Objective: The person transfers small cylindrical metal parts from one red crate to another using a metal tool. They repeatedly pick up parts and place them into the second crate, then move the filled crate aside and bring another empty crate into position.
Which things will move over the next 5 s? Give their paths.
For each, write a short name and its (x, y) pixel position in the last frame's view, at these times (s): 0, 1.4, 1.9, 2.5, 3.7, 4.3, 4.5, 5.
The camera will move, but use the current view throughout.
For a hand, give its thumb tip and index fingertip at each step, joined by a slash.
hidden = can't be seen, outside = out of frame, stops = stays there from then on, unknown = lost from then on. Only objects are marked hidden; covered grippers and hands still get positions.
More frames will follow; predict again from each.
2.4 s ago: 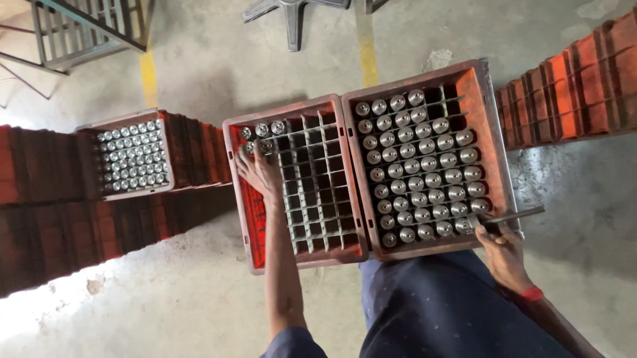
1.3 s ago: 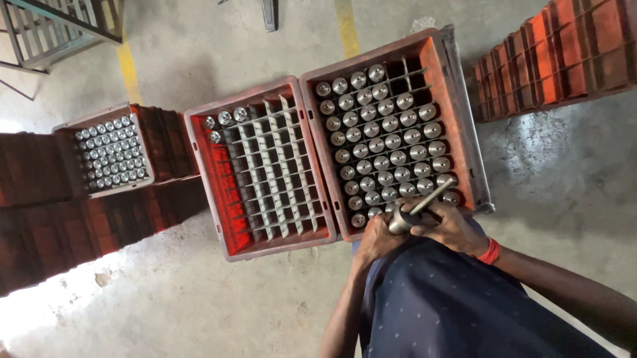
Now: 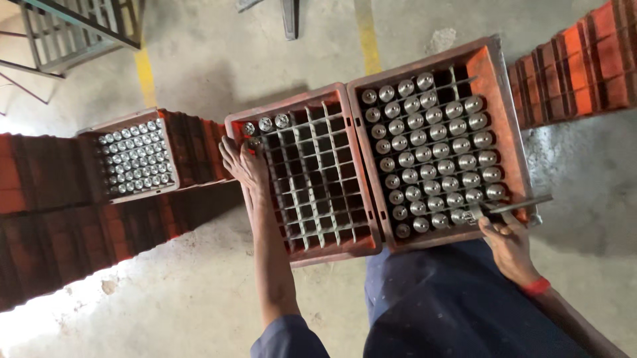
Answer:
metal T-handle tool: (500, 209) (472, 196) (544, 178) (513, 205) (471, 200) (513, 185) (516, 196) (491, 207)
small cylindrical metal part: (253, 144) (457, 216) (442, 95) (448, 93) stops
small cylindrical metal part: (282, 120) (282, 120) (282, 120) (282, 121) (450, 224) (444, 75) stops
left hand: (259, 144)/(243, 137) (460, 229)/(447, 208) (424, 106)/(440, 85) (292, 120)/(272, 115) (457, 235)/(448, 222) (423, 101)/(423, 85) (362, 123)/(355, 112) (273, 123)/(256, 119)
right hand: (484, 223)/(483, 211) (468, 210)/(461, 193) (524, 189)/(526, 181) (498, 219)/(498, 212) (465, 222)/(454, 202) (500, 198)/(499, 185) (501, 208)/(500, 203) (474, 217)/(473, 208)

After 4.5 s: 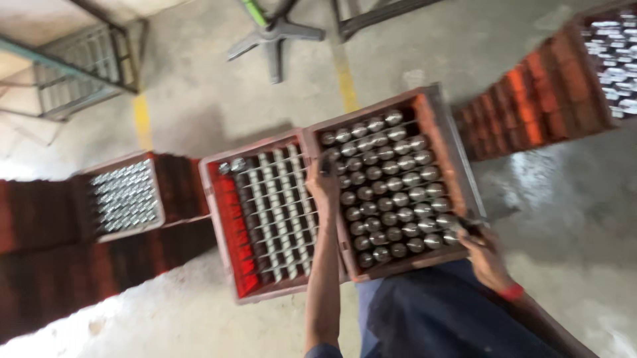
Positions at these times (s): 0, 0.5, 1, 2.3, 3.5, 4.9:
metal T-handle tool: (476, 223) (453, 234) (410, 222) (472, 223) (459, 237) (445, 212)
small cylindrical metal part: (238, 164) (240, 167) (338, 221) (414, 128) stops
small cylindrical metal part: (224, 168) (224, 168) (224, 168) (224, 168) (228, 169) (403, 240)
left hand: (329, 160)/(322, 150) (250, 162)/(234, 159) (356, 220)/(352, 223) (311, 169)/(306, 155) (237, 172)/(217, 165) (417, 250)/(405, 230)
right hand: (463, 235)/(462, 231) (438, 245)/(438, 236) (400, 242)/(396, 225) (457, 234)/(458, 236) (441, 249)/(439, 236) (439, 228)/(433, 214)

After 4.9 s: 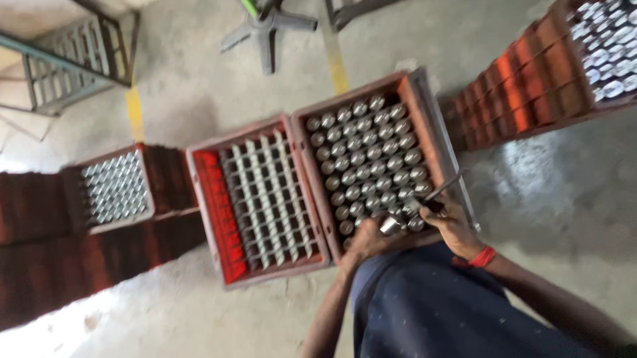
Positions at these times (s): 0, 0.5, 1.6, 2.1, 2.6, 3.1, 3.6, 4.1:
metal T-handle tool: (430, 197) (486, 206) (403, 243) (478, 220) (492, 166) (502, 195) (566, 167) outside
red plastic crate with dividers: (371, 165) (371, 165) (372, 169) (421, 191) (438, 207) (436, 219) (498, 196) outside
small cylindrical metal part: (402, 126) (402, 126) (400, 126) (417, 146) (385, 187) (385, 199) (437, 194) (583, 82)
small cylindrical metal part: (381, 117) hidden (380, 116) (396, 156) (382, 211) (383, 218) (441, 212) (570, 101)
small cylindrical metal part: (376, 102) hidden (376, 102) (384, 150) (370, 219) (373, 222) (434, 219) (550, 105)
small cylindrical metal part: (397, 111) (397, 111) (396, 111) (405, 140) (374, 195) (375, 203) (428, 200) (561, 86)
small cylindrical metal part: (389, 225) (391, 101) (389, 95) (374, 133) (349, 206) (349, 221) (400, 226) (511, 112)
left hand: (403, 235)/(392, 216) (394, 110)/(393, 85) (363, 258)/(364, 239) (475, 270)/(464, 249) (356, 235)/(346, 238) (356, 251)/(359, 254) (413, 254)/(413, 255) (533, 137)/(507, 142)
right hand: (423, 212)/(418, 199) (471, 214)/(466, 207) (388, 234)/(385, 232) (457, 230)/(460, 236) (488, 180)/(503, 172) (506, 208)/(512, 203) (572, 177)/(582, 174) outside

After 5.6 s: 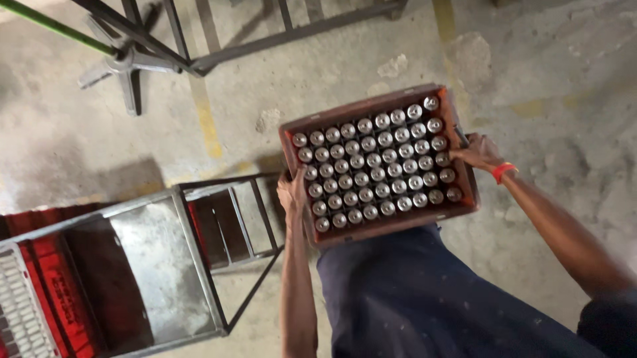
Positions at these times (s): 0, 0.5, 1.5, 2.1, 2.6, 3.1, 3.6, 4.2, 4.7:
metal T-handle tool: (463, 138) (481, 149) (267, 339) (189, 309) (115, 286) (211, 279) (226, 266) (226, 267) (205, 337)
red plastic crate with dividers: (378, 166) (375, 167) (320, 226) (320, 226) (320, 226) (320, 226) (320, 226) (320, 226) hidden
red plastic crate with dividers: (15, 306) (15, 306) (15, 306) (15, 306) (43, 298) (140, 275) (164, 260) (167, 256) (209, 296)
left hand: (303, 170)/(292, 174) (291, 184)/(288, 181) outside/(225, 340) outside outside (125, 324)/(110, 311) (148, 314)/(131, 300) (136, 320)/(118, 307) outside
right hand: (444, 155)/(461, 151) (475, 140)/(482, 142) (256, 352)/(266, 344) (168, 321)/(187, 330) (100, 303)/(120, 287) (200, 282)/(219, 282) (213, 267)/(231, 265) (216, 269)/(231, 264) (189, 324)/(193, 325)

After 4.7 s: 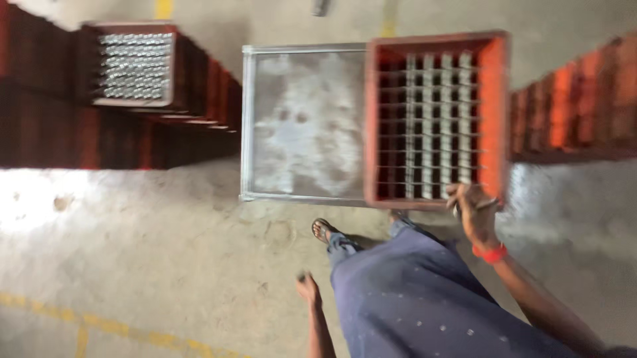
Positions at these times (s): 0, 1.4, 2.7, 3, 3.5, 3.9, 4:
metal T-handle tool: (476, 206) (216, 141) (196, 140) (204, 143) (276, 213) (319, 237) (324, 233)
red plastic crate with dividers: (130, 66) (130, 66) (137, 85) (137, 89) (199, 149) (273, 152) (282, 146)
left hand: (305, 261)/(298, 262) (162, 216)/(167, 216) (128, 70)/(130, 72) (126, 68)/(124, 71) (169, 121)/(170, 116) (274, 92)/(261, 90) (287, 82)/(278, 81)
right hand: (462, 187)/(450, 194) (199, 128)/(203, 151) (173, 130)/(204, 133) (182, 138)/(200, 147) (252, 212)/(268, 226) (298, 228)/(298, 230) (305, 223)/(302, 226)

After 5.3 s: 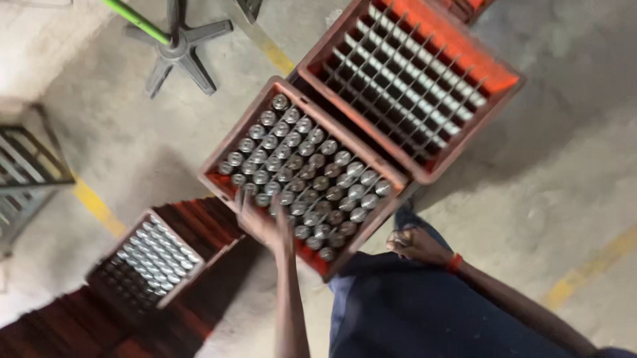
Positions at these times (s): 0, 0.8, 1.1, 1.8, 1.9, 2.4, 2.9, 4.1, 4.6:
metal T-handle tool: (401, 240) (385, 205) (400, 213) (463, 35) (453, 37) (445, 42) (466, 21) (444, 122) (445, 106)
red plastic crate with dividers: (408, 82) (408, 82) (408, 82) (402, 76) (399, 78) (392, 85) (394, 77) stops
small cylindrical metal part: (382, 187) (372, 177) (384, 186) (381, 195) (378, 197) (382, 201) (378, 199) (365, 187) (443, 148)
left hand: (276, 194)/(249, 191) (367, 219)/(362, 208) (382, 223)/(375, 211) (308, 259)/(291, 281) (296, 263)/(284, 276) (302, 258)/(294, 267) (345, 235)/(327, 229) (387, 178)/(377, 178) (457, 144)/(444, 144)
right hand: (391, 245)/(390, 244) (398, 200)/(382, 184) (412, 198)/(391, 190) (449, 43)/(449, 6) (446, 53)/(445, 26) (440, 64)/(436, 44) (456, 14)/(449, 29) (427, 133)/(422, 136) (425, 120)/(418, 120)

